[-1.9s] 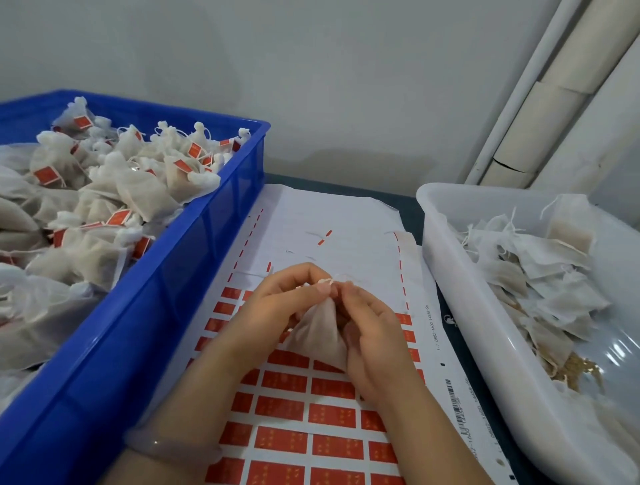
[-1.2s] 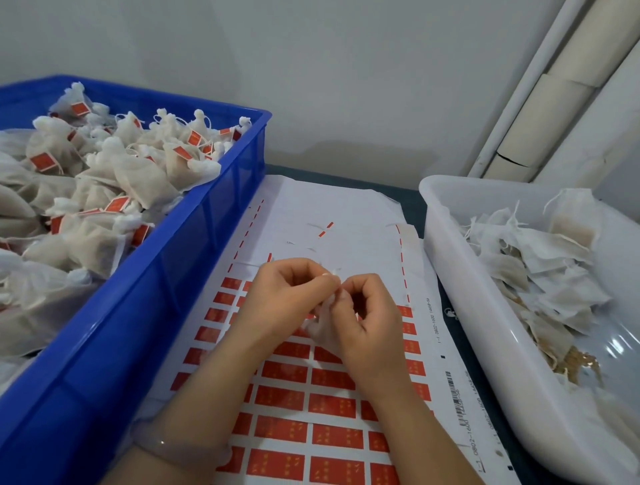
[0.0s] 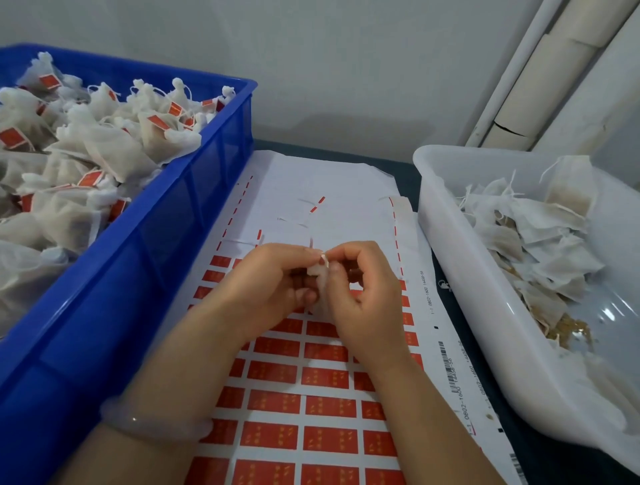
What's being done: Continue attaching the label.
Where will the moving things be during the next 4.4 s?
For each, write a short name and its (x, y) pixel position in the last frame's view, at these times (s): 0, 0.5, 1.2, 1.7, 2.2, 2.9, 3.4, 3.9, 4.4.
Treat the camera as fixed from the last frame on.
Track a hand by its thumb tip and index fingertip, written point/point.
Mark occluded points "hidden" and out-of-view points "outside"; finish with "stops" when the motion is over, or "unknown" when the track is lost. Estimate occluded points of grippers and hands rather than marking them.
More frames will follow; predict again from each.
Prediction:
white drawstring tea bag: (321, 292) (327, 292) (305, 329) (251, 269) (260, 289) (270, 312) (269, 314) (271, 315) hidden
left hand: (323, 258)/(338, 276) (322, 249)/(335, 251) (327, 271)/(335, 293) (262, 218)/(263, 222) (270, 232)/(274, 243) (277, 239)/(278, 248) (279, 241)/(280, 252) (279, 242)/(281, 251) (325, 255)/(308, 259)
right hand: (328, 259)/(324, 256) (345, 249)/(341, 253) (359, 245)/(353, 248) (371, 249)/(367, 239) (319, 270)/(310, 270) (328, 254)/(335, 240) (325, 253)/(321, 254) (329, 246)/(324, 245) (333, 245)/(325, 244)

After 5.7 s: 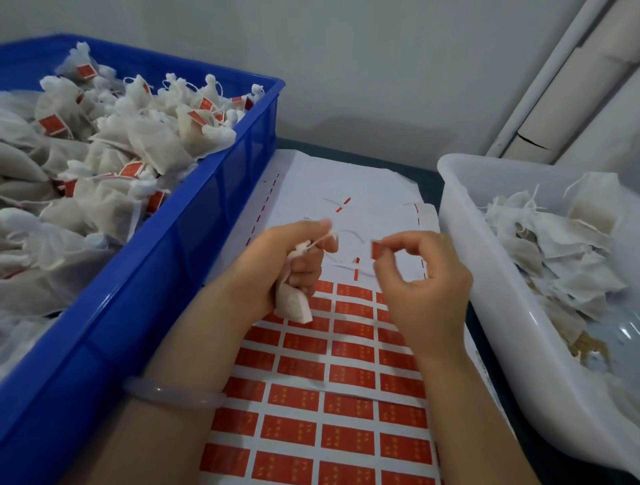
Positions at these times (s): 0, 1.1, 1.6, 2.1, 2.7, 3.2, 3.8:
white drawstring tea bag: (292, 297) (329, 305) (334, 314) (335, 317) (333, 304) stops
red label sticker: (375, 250) (397, 233) (358, 252) (364, 253) (360, 247) (370, 244) (369, 241)
left hand: (335, 235)/(329, 260) (347, 248)/(361, 235) (365, 271)/(380, 226) (371, 276)/(385, 225) (362, 243)/(342, 242) (366, 250)/(372, 227) (363, 242)/(368, 226)
right hand: (377, 243)/(380, 241) (395, 240)/(407, 220) (363, 250)/(395, 222) (363, 249)/(400, 221) (370, 246)/(373, 241) (379, 245)/(373, 228) (377, 237)/(383, 242)

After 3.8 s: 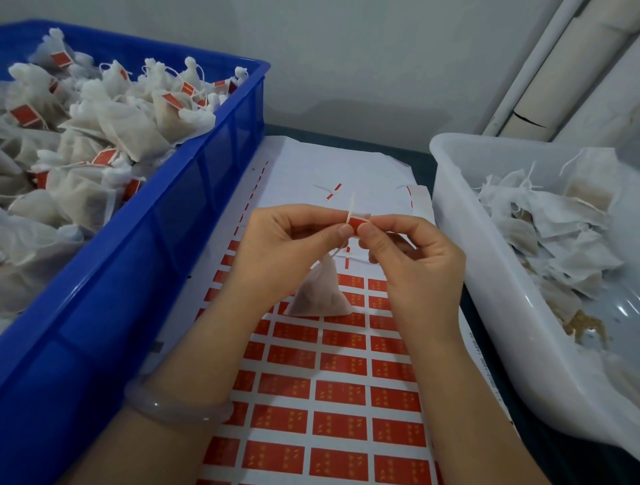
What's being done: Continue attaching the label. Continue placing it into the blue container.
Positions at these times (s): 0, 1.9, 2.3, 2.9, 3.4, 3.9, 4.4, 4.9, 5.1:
white drawstring tea bag: (320, 291) (26, 231) (42, 255) stops
red label sticker: (356, 224) hidden (147, 187) hidden hidden hidden hidden hidden hidden
white drawstring tea bag: hidden hidden hidden (505, 207) (511, 207) (531, 198) (355, 244) (350, 274) (348, 283)
right hand: (364, 220)/(370, 224) (66, 207)/(100, 236) (172, 163)/(165, 161) (479, 237)/(483, 215) (528, 203)/(524, 208) (549, 183)/(544, 175) (370, 202)/(349, 206) (364, 227)/(341, 233) (311, 243)/(336, 223)

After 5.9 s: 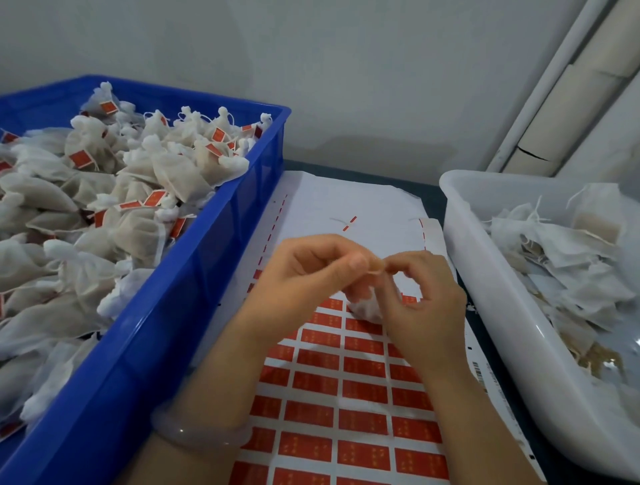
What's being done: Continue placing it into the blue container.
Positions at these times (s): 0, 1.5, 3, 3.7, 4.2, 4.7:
white drawstring tea bag: (366, 305) (350, 299) (359, 295) (370, 338) (358, 325) (356, 326)
left hand: (371, 248)/(389, 254) (356, 262)/(357, 253) (365, 251)/(372, 275) (371, 293)/(382, 299) (362, 282)/(382, 287) (363, 277)/(371, 292)
right hand: (373, 266)/(375, 270) (367, 277)/(367, 281) (368, 277)/(363, 278) (372, 279)/(368, 285) (371, 278)/(366, 279) (366, 271)/(360, 279)

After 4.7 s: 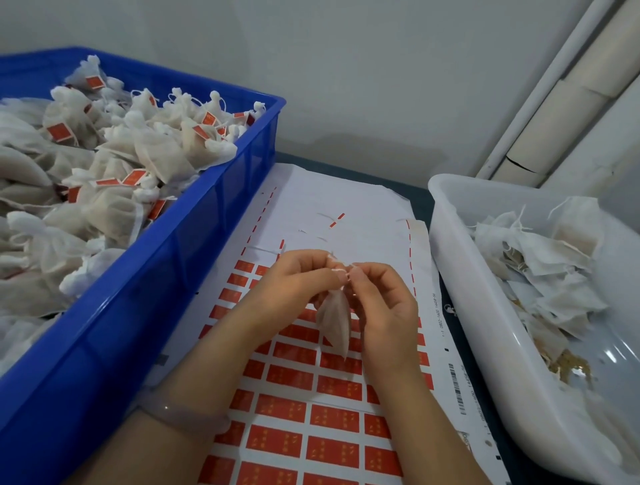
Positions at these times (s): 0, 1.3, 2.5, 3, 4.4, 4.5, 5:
white drawstring tea bag: (335, 320) (329, 311) (334, 306) (335, 311) (342, 316) (334, 327) (254, 256)
left hand: (345, 272)/(352, 287) (340, 265)/(357, 264) (335, 270)/(348, 279) (333, 268)/(345, 280) (359, 275)/(360, 279) (355, 281)/(358, 290) (251, 209)/(258, 213)
right hand: (349, 265)/(342, 273) (339, 276)/(338, 279) (337, 278)/(336, 273) (339, 267)/(339, 272) (378, 262)/(372, 267) (376, 263)/(372, 269) (417, 257)/(409, 257)

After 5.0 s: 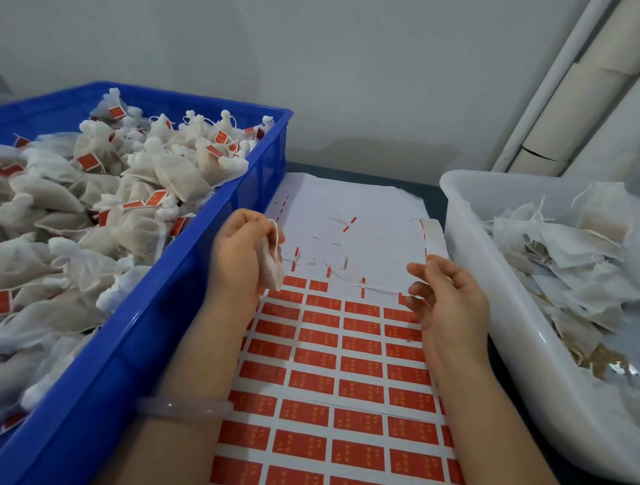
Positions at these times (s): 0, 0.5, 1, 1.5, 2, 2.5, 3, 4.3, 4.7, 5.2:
white drawstring tea bag: (270, 265) (275, 302) (280, 302) (286, 310) (292, 307) (294, 263) (295, 263) (268, 301) (260, 316) (292, 313)
red label sticker: (318, 286) (318, 286) (318, 286) (319, 275) (326, 273) (328, 266) (328, 269) (310, 268) (319, 260) (373, 213)
sheet of red labels: (340, 338) (340, 338) (340, 338) (341, 328) (343, 325) (341, 321) (342, 321) (331, 325) (342, 329) (342, 329)
left hand: (265, 220)/(271, 224) (274, 235)/(281, 243) (279, 242)/(284, 248) (308, 266)/(306, 259) (322, 264)/(313, 254) (325, 261)/(311, 253) (315, 262)/(310, 251) (298, 242)/(292, 245) (293, 244)/(298, 253) (312, 255)/(323, 250)
right hand: (432, 257)/(423, 257) (324, 271)/(351, 242) (325, 250)/(325, 259) (340, 238)/(333, 244) (336, 238)/(328, 248) (333, 235)/(327, 244) (334, 235)/(327, 241) (306, 259)/(311, 253) (315, 253)/(318, 254) (373, 205)/(382, 203)

